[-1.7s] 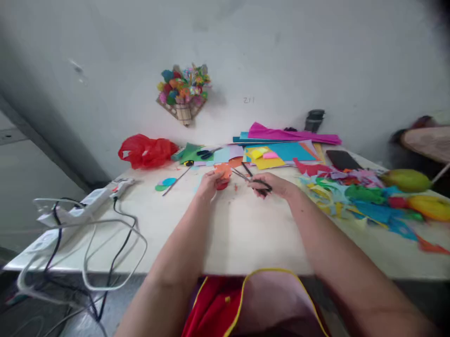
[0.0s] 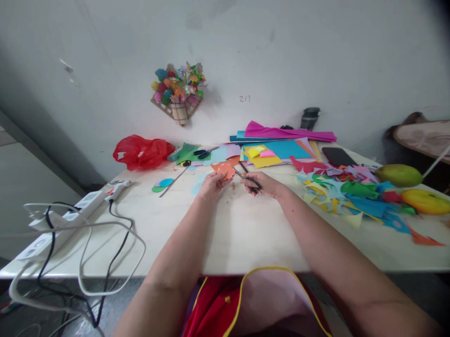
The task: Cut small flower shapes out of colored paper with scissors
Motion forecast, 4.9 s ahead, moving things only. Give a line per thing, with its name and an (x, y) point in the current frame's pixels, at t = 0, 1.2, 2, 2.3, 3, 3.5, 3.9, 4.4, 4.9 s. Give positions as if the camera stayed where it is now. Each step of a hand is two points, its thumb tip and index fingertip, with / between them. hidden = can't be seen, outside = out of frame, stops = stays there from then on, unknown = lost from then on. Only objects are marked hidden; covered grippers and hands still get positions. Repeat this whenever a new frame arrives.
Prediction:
black-handled metal scissors: (250, 182) (248, 181) (249, 182) (251, 179) (254, 177) (250, 180) (239, 182) stops
orange paper flower: (224, 172) (224, 172) (224, 173) (222, 171) (224, 175) (219, 168) stops
left hand: (226, 173)/(225, 172) (225, 174)/(224, 172) (225, 175)/(225, 172) (223, 174)/(223, 172) (225, 178)/(224, 177) (219, 170)/(218, 169) (219, 166)/(216, 167) (222, 166)/(219, 167) (222, 167)/(220, 168)
right hand: (240, 181)/(243, 185) (240, 182)/(244, 185) (240, 183)/(243, 185) (243, 180)/(247, 185) (249, 178)/(252, 180) (243, 181)/(248, 187) (232, 180)/(237, 187) (228, 179)/(232, 187) (227, 180)/(232, 186)

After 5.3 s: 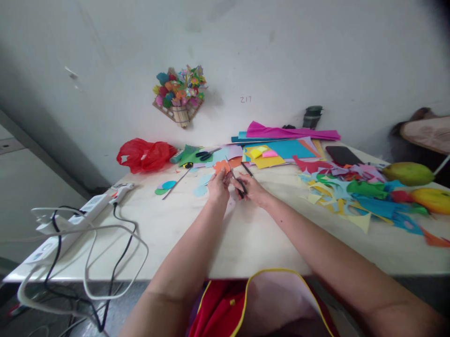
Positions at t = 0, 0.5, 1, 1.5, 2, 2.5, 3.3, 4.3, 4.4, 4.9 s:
black-handled metal scissors: (238, 184) (238, 184) (239, 184) (240, 184) (241, 184) (241, 184) (244, 184) (253, 190) stops
orange paper flower: (221, 168) (221, 168) (221, 168) (221, 168) (221, 168) (222, 168) (222, 169) (228, 184) stops
left hand: (225, 168)/(223, 170) (224, 169)/(223, 169) (224, 168)/(222, 168) (224, 169)/(221, 168) (223, 168)/(221, 168) (224, 168)/(221, 168) (222, 170)/(221, 168) (228, 182)/(228, 177) stops
right hand: (228, 182)/(234, 187) (229, 184)/(234, 186) (230, 184)/(234, 186) (230, 184)/(235, 186) (231, 177)/(236, 186) (231, 183)/(236, 187) (238, 184)/(240, 191) (251, 198)/(251, 197) stops

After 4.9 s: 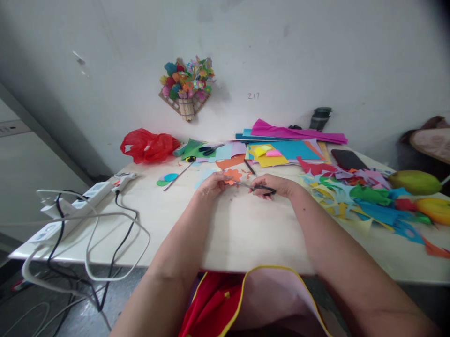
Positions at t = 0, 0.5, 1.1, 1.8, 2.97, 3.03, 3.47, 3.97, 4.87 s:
orange paper flower: (230, 181) (230, 180) (230, 180) (230, 180) (224, 167) (225, 167) (231, 173) (241, 185) (241, 176)
left hand: (230, 178)/(229, 174) (230, 179)/(230, 175) (229, 179)/(230, 173) (229, 178)/(232, 174) (224, 168)/(223, 166) (225, 169)/(224, 167) (233, 175)/(230, 176) (241, 186)/(238, 186) (244, 179)/(243, 180)
right hand: (251, 195)/(251, 195) (250, 195)/(251, 194) (250, 195)/(250, 193) (250, 195)/(249, 194) (251, 188)/(255, 184) (251, 188)/(256, 182) (249, 178)/(251, 180) (242, 182)/(246, 183) (243, 174)/(249, 177)

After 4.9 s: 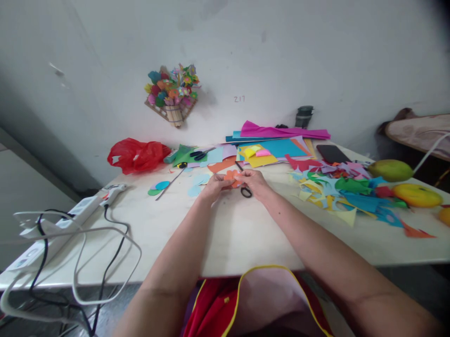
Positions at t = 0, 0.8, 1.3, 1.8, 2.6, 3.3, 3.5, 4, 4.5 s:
black-handled metal scissors: (243, 188) (243, 188) (243, 185) (246, 180) (231, 182) (235, 183) (241, 186) stops
orange paper flower: (233, 179) (233, 177) (219, 172) (215, 169) (214, 167) (216, 169) (216, 173) (220, 178) (220, 178)
left hand: (235, 181)/(235, 182) (234, 178)/(234, 178) (223, 173)/(222, 172) (216, 172)/(215, 172) (215, 168)/(214, 168) (216, 171)/(215, 170) (215, 174)/(215, 170) (218, 177)/(219, 174) (218, 178)/(221, 174)
right hand: (234, 177)/(240, 179) (238, 170)/(241, 176) (250, 190)/(249, 186) (249, 186)/(248, 180) (225, 184)/(229, 188) (228, 183)/(234, 189) (236, 189)/(243, 193) (239, 195)/(242, 195) (239, 196)/(242, 196)

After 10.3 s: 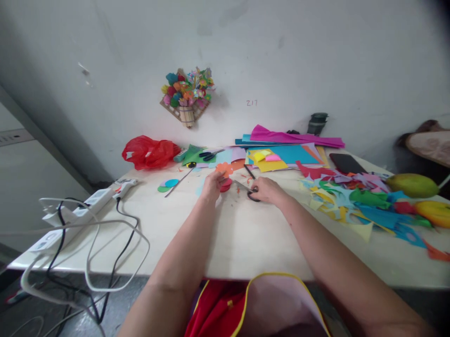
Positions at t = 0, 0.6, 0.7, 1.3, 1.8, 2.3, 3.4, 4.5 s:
orange paper flower: (224, 170) (232, 176) (233, 177) (235, 178) (235, 178) (241, 183) (230, 175) (222, 170)
left hand: (223, 173)/(221, 171) (234, 175)/(231, 175) (235, 175)/(233, 175) (237, 176)/(234, 176) (234, 176)/(233, 174) (240, 184)/(240, 184) (234, 175)/(230, 176) (222, 171)/(221, 170)
right hand: (251, 196)/(252, 193) (239, 184)/(239, 187) (239, 183)/(239, 185) (241, 182)/(243, 183) (242, 188)/(242, 185) (243, 179)/(244, 181) (248, 187)/(249, 185) unknown

